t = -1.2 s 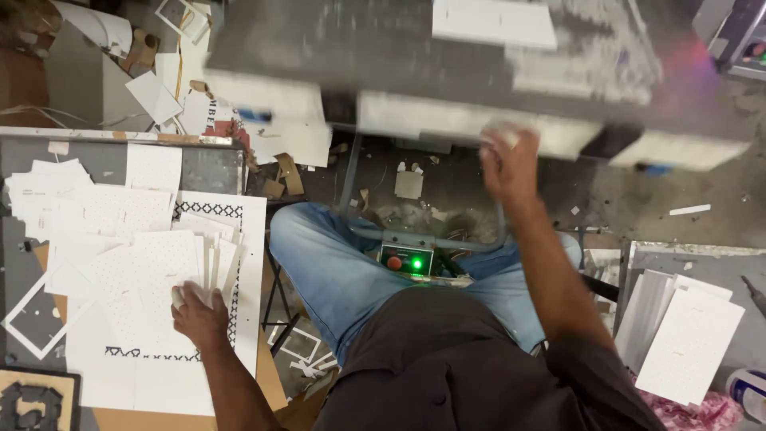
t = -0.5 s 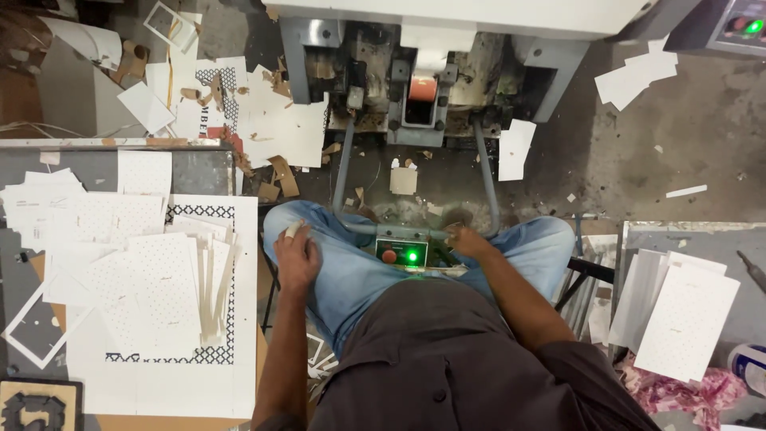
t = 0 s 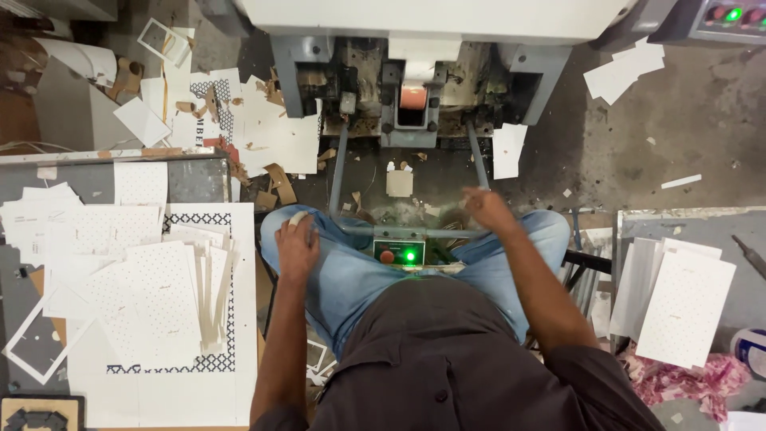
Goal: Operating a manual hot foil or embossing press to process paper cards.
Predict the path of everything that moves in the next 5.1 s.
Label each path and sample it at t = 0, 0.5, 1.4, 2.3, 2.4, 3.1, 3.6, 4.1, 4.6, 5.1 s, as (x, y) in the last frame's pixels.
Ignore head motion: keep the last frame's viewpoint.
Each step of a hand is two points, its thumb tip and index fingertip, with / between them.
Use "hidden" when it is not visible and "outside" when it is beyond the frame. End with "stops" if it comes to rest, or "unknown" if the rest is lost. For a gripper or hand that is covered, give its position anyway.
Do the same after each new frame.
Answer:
white dotted paper card: (461, 7) (461, 7) (445, 98) (419, 160) (414, 162) (131, 275) (157, 287) (157, 290) hidden hidden
worn gray metal press platen: hidden (455, 26) (428, 94) stops
left hand: (316, 231)/(312, 216) (392, 113)/(399, 92) (427, 149)/(425, 119) (384, 197)/(400, 179) (378, 197)/(395, 180) (159, 330)/(142, 311) (197, 333)/(171, 323) (229, 307)/(205, 299) (358, 218)/(354, 199) (398, 206)/(404, 180)
right hand: (467, 202)/(465, 190) (511, 95)/(512, 77) (445, 136)/(454, 110) (430, 190)/(434, 165) (430, 192)/(433, 165) (439, 197)/(437, 178) (432, 194)/(429, 176) (429, 197)/(427, 180) (480, 181)/(482, 161) (518, 216)/(524, 200)

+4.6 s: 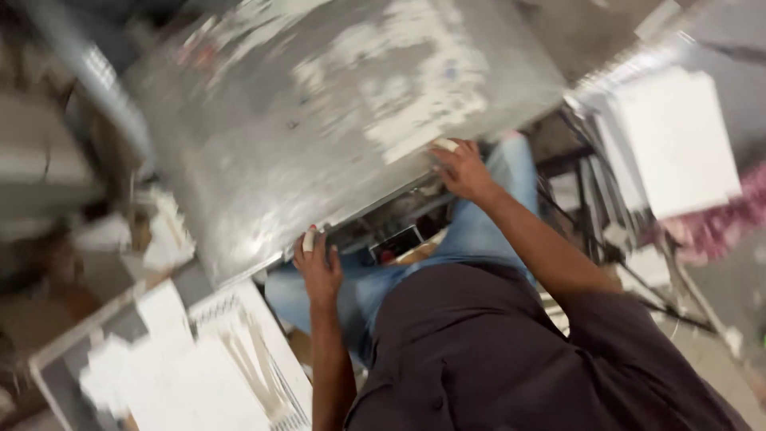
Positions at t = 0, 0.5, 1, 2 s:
left hand: (335, 248)/(324, 233) (370, 222)/(365, 196) (367, 236)/(365, 209) (368, 236)/(366, 210)
right hand: (437, 169)/(430, 149) (488, 189)/(488, 171) (564, 196)/(583, 169) (612, 238)/(671, 222)

